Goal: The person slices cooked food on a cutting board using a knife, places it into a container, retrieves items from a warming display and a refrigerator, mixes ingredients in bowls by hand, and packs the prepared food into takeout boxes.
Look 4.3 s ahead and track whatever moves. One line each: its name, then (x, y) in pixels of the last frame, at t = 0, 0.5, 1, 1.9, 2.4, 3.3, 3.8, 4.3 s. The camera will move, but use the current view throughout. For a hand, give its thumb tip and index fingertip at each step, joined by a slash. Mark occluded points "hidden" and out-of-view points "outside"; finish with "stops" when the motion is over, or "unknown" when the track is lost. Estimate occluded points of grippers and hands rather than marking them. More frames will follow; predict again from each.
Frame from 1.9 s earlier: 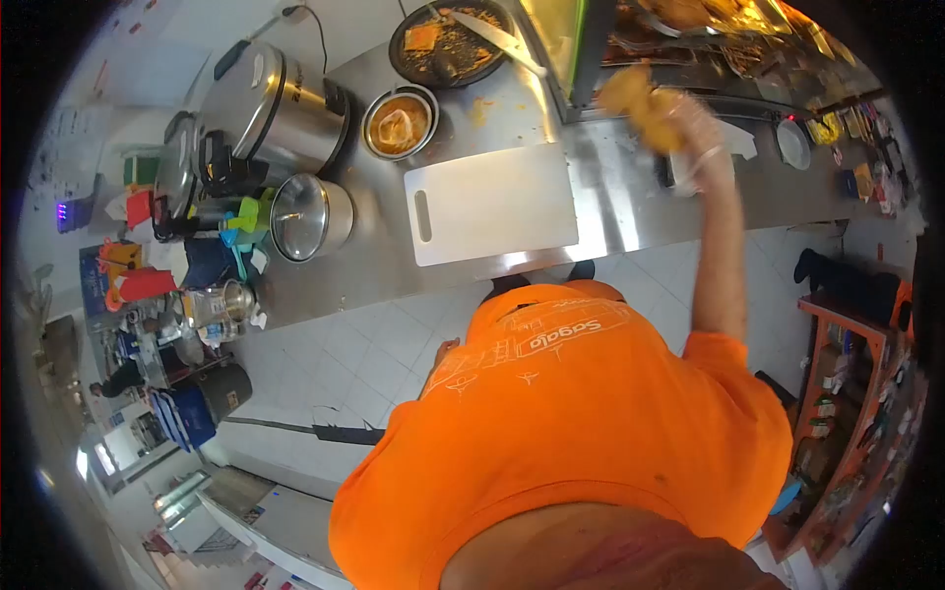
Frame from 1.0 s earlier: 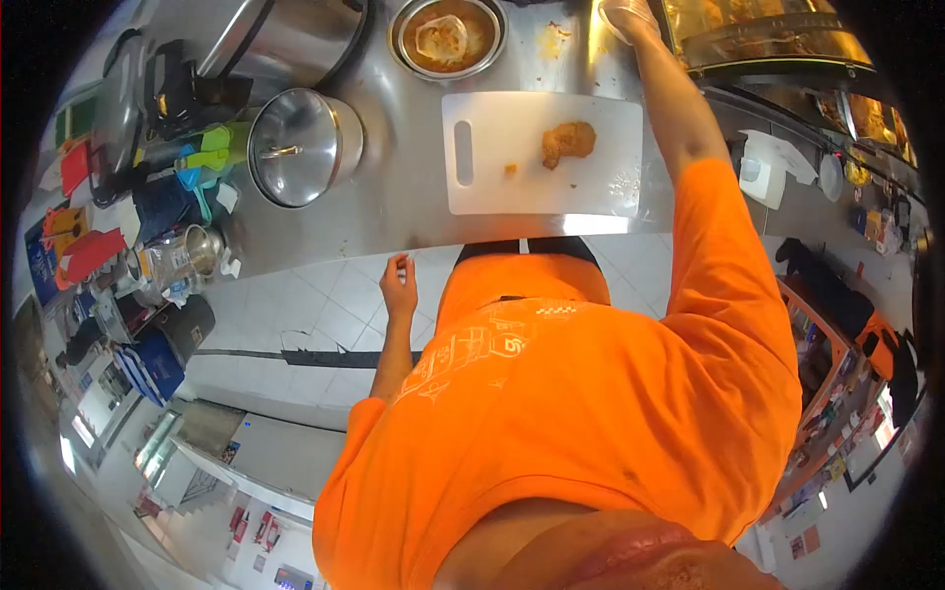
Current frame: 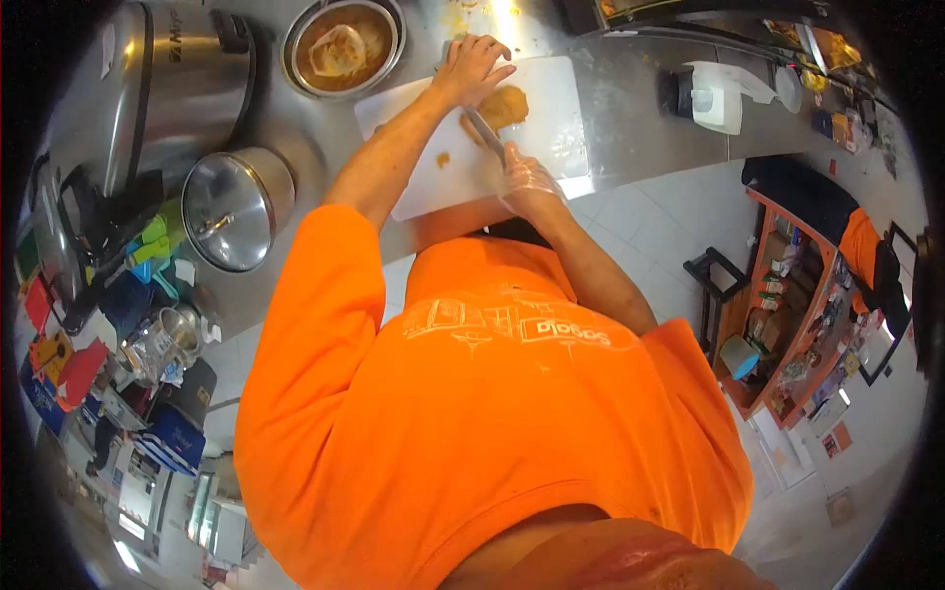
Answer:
breaded chicken cutlet: (498, 112) (498, 112) (498, 112) (498, 112) (498, 112) (498, 112) (478, 121) (451, 128)
white-handled knife: (489, 136) (513, 132) (515, 120) (522, 110) (534, 112) (557, 84) (541, 94) (541, 94)
left hand: (512, 70)/(508, 56) (525, 63)/(520, 54) (530, 52)/(525, 47) (559, 52)/(553, 46) (561, 48)/(553, 45) (541, 37)/(535, 29) (366, 221)/(361, 217) (359, 270)/(358, 268)
right hand: (509, 169)/(514, 154) (532, 165)/(534, 151) (531, 150)/(538, 136) (543, 142)/(550, 130) (552, 136)/(556, 130) (580, 120)/(585, 117) (501, 130)/(514, 90) (441, 149)/(436, 126)

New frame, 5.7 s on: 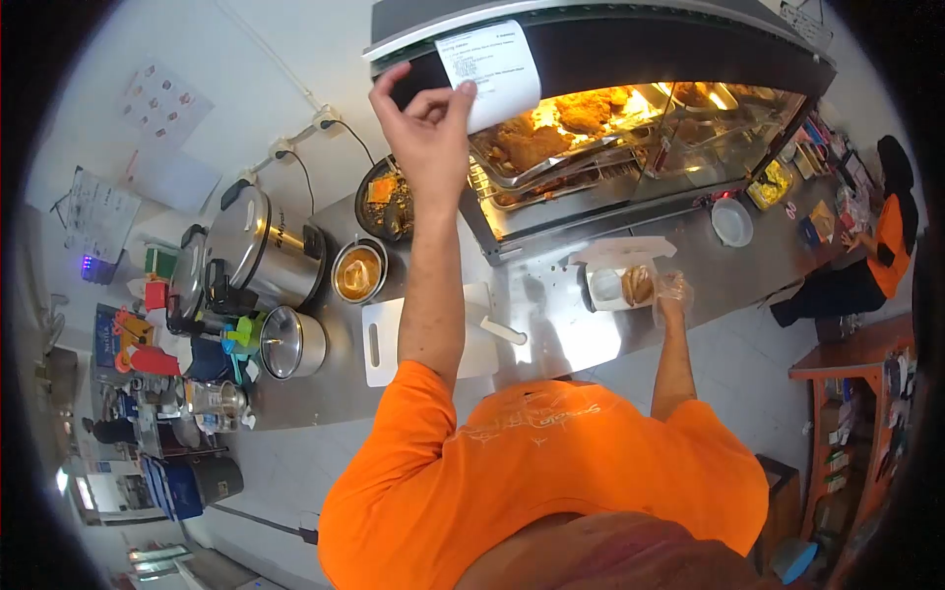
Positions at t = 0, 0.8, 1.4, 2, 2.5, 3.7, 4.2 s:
white paper order slip: (489, 74) (606, 284) stops
sliding glass warmer door: (709, 140) (713, 156) (640, 165) (546, 160) stops
sliding glass warmer door: hidden hidden hidden (724, 133) (729, 132) (681, 140) (681, 140)
left hand: (477, 98)/(416, 74) (596, 295)/(591, 291) (485, 327)/(482, 321) (606, 236)/(596, 226) (599, 263)/(587, 255) (598, 299)/(588, 295) (601, 310)/(592, 306)
right hand: (659, 278)/(667, 277) (655, 170)/(674, 153) (573, 191)/(582, 171) (764, 146)/(767, 142) (773, 143)/(772, 139) (794, 107)/(790, 106) (731, 200)/(728, 203)

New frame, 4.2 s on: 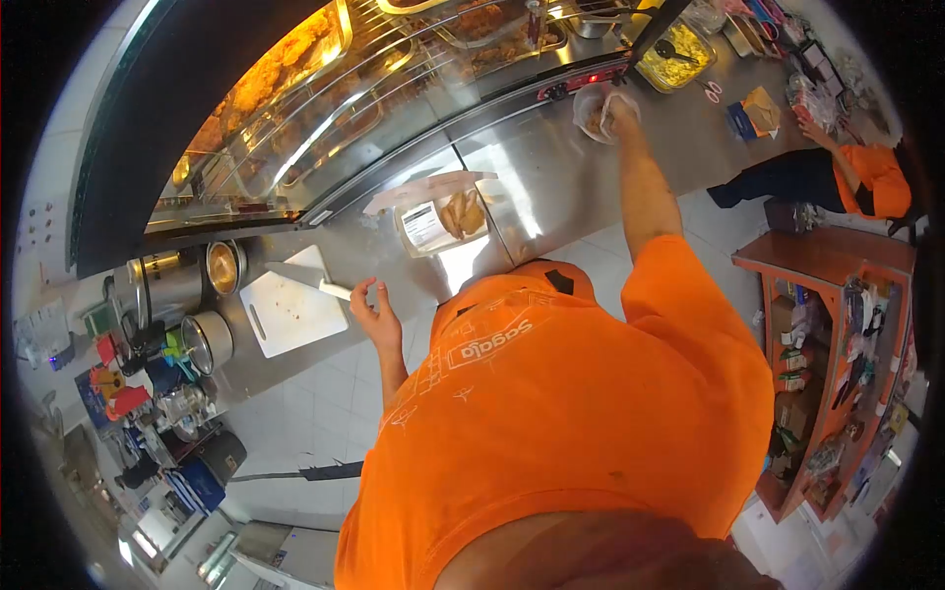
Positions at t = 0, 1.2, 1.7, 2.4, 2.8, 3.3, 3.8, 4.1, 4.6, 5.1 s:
clear plastic bowl: (600, 112) (573, 145) (578, 138) stops
left hand: (382, 285)/(374, 281) (560, 212)/(555, 208) (535, 235)/(532, 235) (518, 269)/(512, 264) (511, 300)/(505, 298) (509, 318)/(503, 316) (500, 301)/(494, 299) (504, 300)/(499, 298) (502, 298)/(496, 295) (514, 305)/(509, 304)
right hand: (602, 86)/(599, 89) (590, 119)/(589, 112) (601, 130)/(596, 122) outside (550, 50)/(550, 40) (519, 50)/(519, 42) (546, 54)/(544, 44) (572, 115)/(574, 103) (586, 74)/(585, 75) (594, 87)/(591, 81)

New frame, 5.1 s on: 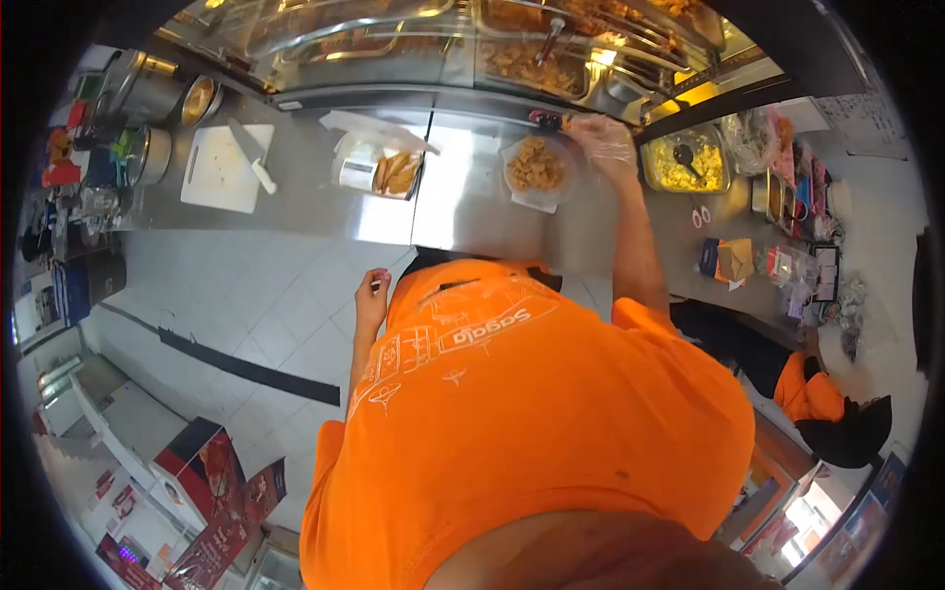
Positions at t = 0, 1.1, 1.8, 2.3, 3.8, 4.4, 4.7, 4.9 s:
clear plastic bowl: (539, 170) (539, 170) (537, 169) (527, 172) (103, 218) (88, 210) stops
batch of fried chicken bites: (534, 165) (534, 165) (531, 168) (519, 171) (94, 222) (78, 213) stops
left hand: (386, 274)/(384, 271) (381, 268)/(379, 264) (345, 195)/(338, 191) (325, 329)/(322, 335) (90, 228)/(90, 229) (93, 237)/(92, 236) (91, 221)/(90, 219) (97, 211)/(97, 209)
right hand: (575, 130)/(579, 125) outside (559, 172)/(573, 155) (546, 188)/(550, 186) (115, 205)/(119, 205) (111, 195)/(115, 193) (105, 196)/(108, 192) (105, 187)/(107, 177)

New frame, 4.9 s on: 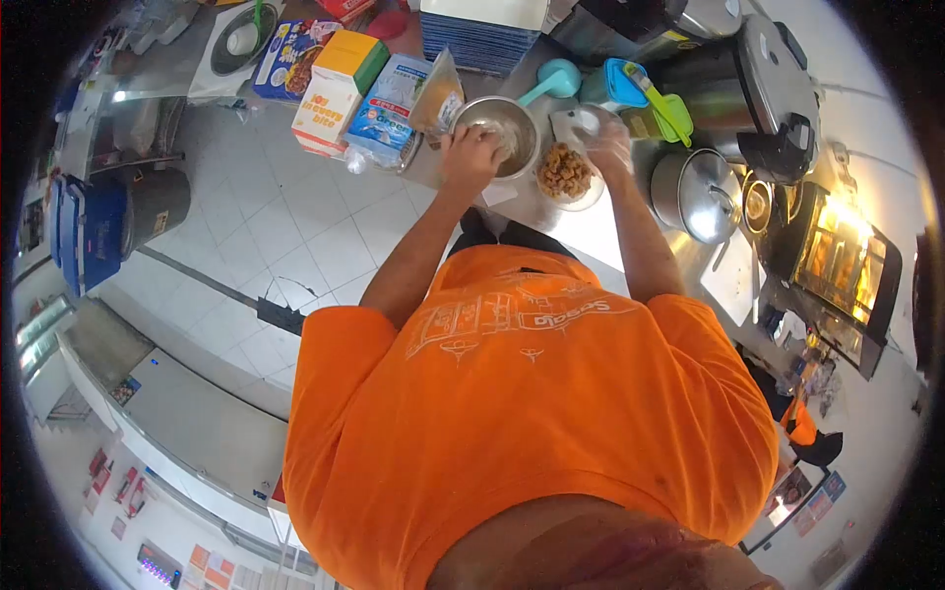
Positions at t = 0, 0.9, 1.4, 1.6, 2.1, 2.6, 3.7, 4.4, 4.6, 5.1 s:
clear plastic bowl: (570, 176) (576, 129) (515, 128) (591, 133) (612, 172) hidden hidden hidden hidden hidden
batch of fried chicken bites: (564, 173) (594, 139) (512, 172) (512, 172) (505, 147) (476, 236) (477, 552) (444, 578) (426, 587) outside
steel mixing bowl: (495, 137) (499, 149) (499, 149) (499, 149) (503, 149) (485, 238) (481, 553) (446, 580) (429, 588) outside
sauce-stained plastic glove: (499, 142) (521, 194) (521, 194) (521, 194) (507, 178) (502, 272) (492, 552) (454, 581) (437, 589) outside
left hand: (498, 152)/(492, 144) (482, 169)/(479, 166) (479, 204)/(479, 200) (483, 193)/(480, 184) (474, 246)/(461, 233) (519, 416)/(515, 416) (557, 518)/(555, 515) (517, 543)/(518, 540) (475, 581)/(476, 579) outside
right hand: (577, 131)/(588, 117) (593, 150)/(604, 133) (545, 150)/(552, 130) (602, 160)/(612, 148) (537, 143)/(536, 138) (515, 200)/(508, 181) (478, 556)/(469, 550) (442, 582)/(439, 581) outside/(425, 589) outside

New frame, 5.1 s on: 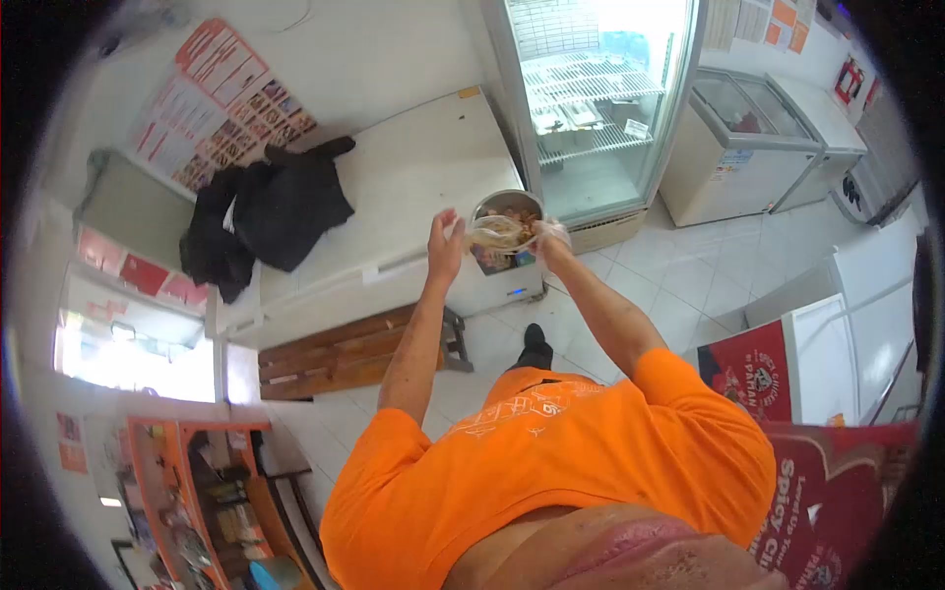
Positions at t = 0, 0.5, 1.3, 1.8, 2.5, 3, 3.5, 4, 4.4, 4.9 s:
batch of fried chicken bites: (512, 224) (479, 175) (479, 175) (479, 175) (479, 175) (479, 175) (479, 175) (487, 172) (576, 154) (579, 150)
steel mixing bowl: (506, 226) (475, 174) (475, 174) (475, 174) (475, 174) (475, 174) (475, 174) (483, 171) (572, 150) (575, 144)
sauce-stained plastic glove: (495, 233) (479, 211) (458, 180) (458, 180) (458, 180) (458, 180) (458, 180) (464, 173) (551, 141) (559, 133)
glass refrigerator door: (594, 103) (591, 96) (753, 181) (717, 69) stops
square container lid: hidden hidden (574, 100) (574, 100) (579, 102) (555, 105) (547, 103) stops
left hand: (464, 221)/(454, 212) (520, 53)/(505, 52) (503, 124)/(509, 121) (524, 124)/(525, 123) (561, 137)/(555, 137) (569, 153)/(563, 153) (500, 197)/(498, 209) (500, 181)/(499, 188) (570, 167)/(572, 171) (578, 159)/(578, 162)
right hand: (534, 221)/(535, 222) (560, 188)/(561, 198) (700, 245)/(697, 252) (603, 122)/(605, 114) (582, 113)/(582, 108) (569, 113)/(569, 108) (588, 119)/(586, 118) (601, 107)/(603, 110) (597, 102)/(603, 111) (607, 108)/(605, 116)

